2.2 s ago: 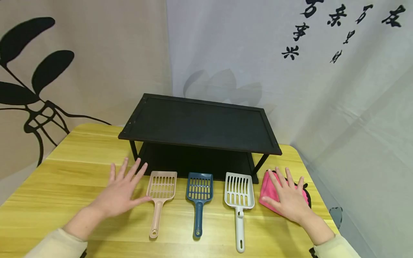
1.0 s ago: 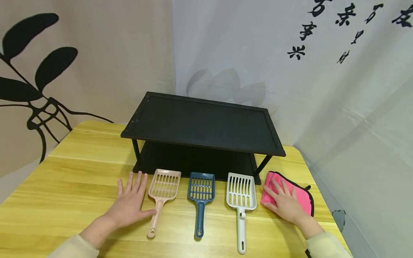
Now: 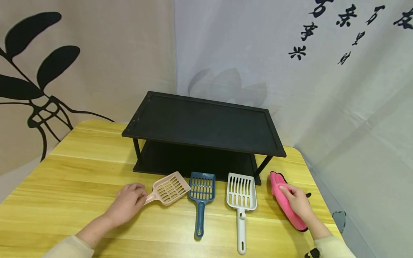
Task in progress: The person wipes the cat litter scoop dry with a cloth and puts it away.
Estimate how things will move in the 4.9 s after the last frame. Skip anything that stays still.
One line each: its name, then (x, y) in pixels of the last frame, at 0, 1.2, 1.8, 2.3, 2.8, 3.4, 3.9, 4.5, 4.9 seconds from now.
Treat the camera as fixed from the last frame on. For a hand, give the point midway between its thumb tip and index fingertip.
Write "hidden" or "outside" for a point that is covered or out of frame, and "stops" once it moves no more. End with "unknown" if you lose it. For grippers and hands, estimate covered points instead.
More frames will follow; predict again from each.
beige-pink litter scoop: (163, 191) (176, 187) (191, 185) (201, 185) (216, 189) (212, 185) (213, 185) (213, 186) (207, 185)
pink cloth with black trim: (286, 201) (291, 198) (281, 197) (258, 194) (246, 196) (239, 190) (239, 191) (241, 192) (252, 196)
left hand: (143, 199) (155, 192) (169, 188) (180, 185) (196, 189) (195, 184) (195, 184) (192, 183) (184, 183)
right hand: (275, 185) (294, 178) (285, 173) (257, 170) (230, 173) (218, 185) (219, 193) (230, 193) (249, 174)

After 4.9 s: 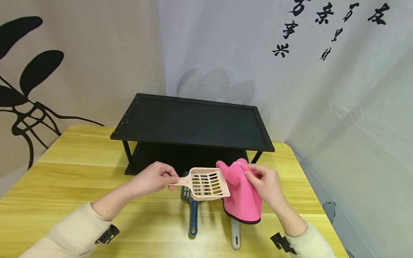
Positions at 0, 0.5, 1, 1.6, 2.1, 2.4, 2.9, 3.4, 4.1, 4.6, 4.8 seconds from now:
beige-pink litter scoop: (198, 183) (206, 190) (208, 189) (197, 180) (202, 178) (201, 180) (192, 179) (198, 197) (193, 195) (199, 190) (197, 188)
pink cloth with black trim: (241, 191) (225, 186) (234, 194) (244, 182) (224, 183) (226, 188) (237, 184) (231, 194) (224, 180) (201, 186) (202, 183)
left hand: (175, 182) (187, 185) (186, 185) (175, 185) (176, 183) (176, 185) (171, 180) (176, 190) (169, 187) (176, 181) (173, 181)
right hand: (239, 170) (208, 175) (214, 175) (239, 160) (217, 169) (218, 170) (235, 163) (212, 174) (221, 161) (205, 166) (206, 164)

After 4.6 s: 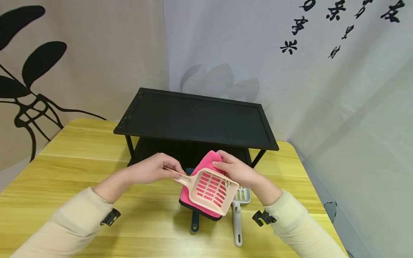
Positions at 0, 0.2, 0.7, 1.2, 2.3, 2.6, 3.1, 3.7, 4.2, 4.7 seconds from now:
beige-pink litter scoop: (202, 188) (200, 186) (197, 183) (195, 180) (166, 131) (154, 121) (155, 120) (157, 115) (158, 110) (159, 107)
pink cloth with black trim: (205, 183) (206, 181) (213, 177) (218, 178) (241, 177) (241, 177) (241, 178) (238, 177) stops
left hand: (179, 178) (176, 178) (173, 177) (170, 175) (141, 143) (139, 137) (136, 141) (143, 141) (149, 142) (158, 141)
right hand: (208, 164) (209, 162) (213, 161) (219, 159) (248, 155) (248, 156) (249, 156) (246, 155) (244, 154) (246, 157)

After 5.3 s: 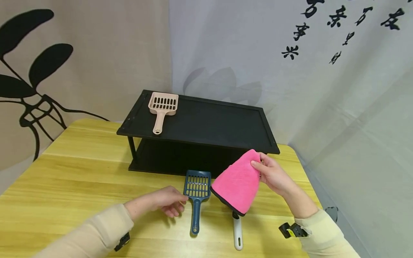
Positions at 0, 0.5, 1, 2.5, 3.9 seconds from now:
blue litter scoop: (197, 195) (197, 195) (191, 188) (191, 185) (187, 187)
pink cloth with black trim: (238, 183) (235, 184) (233, 182) (213, 193) (223, 182)
left hand: (183, 202) (192, 215) (182, 207) (173, 186) (164, 186)
right hand: (245, 162) (241, 162) (240, 162) (199, 172) (212, 164)

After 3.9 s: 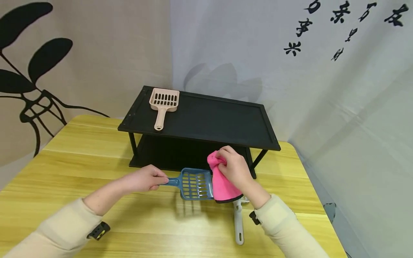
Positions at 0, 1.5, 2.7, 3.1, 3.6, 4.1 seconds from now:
blue litter scoop: (188, 183) (182, 172) (184, 190) (185, 191) (182, 190) (196, 187)
pink cloth with black trim: (224, 178) (213, 186) (219, 184) (222, 191) (219, 182) (202, 176)
left hand: (165, 183) (164, 179) (165, 184) (167, 183) (160, 181) (174, 178)
right hand: (213, 161) (191, 176) (205, 164) (202, 175) (205, 161) (201, 159)

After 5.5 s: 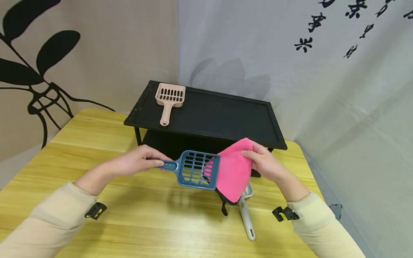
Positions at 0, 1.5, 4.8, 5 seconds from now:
blue litter scoop: (188, 168) (199, 123) (205, 108) (205, 108)
pink cloth with black trim: (231, 170) (269, 176) (278, 185) (278, 185)
left hand: (165, 165) (183, 131) (232, 208) (226, 206)
right hand: (234, 151) (275, 157) (283, 167) (283, 167)

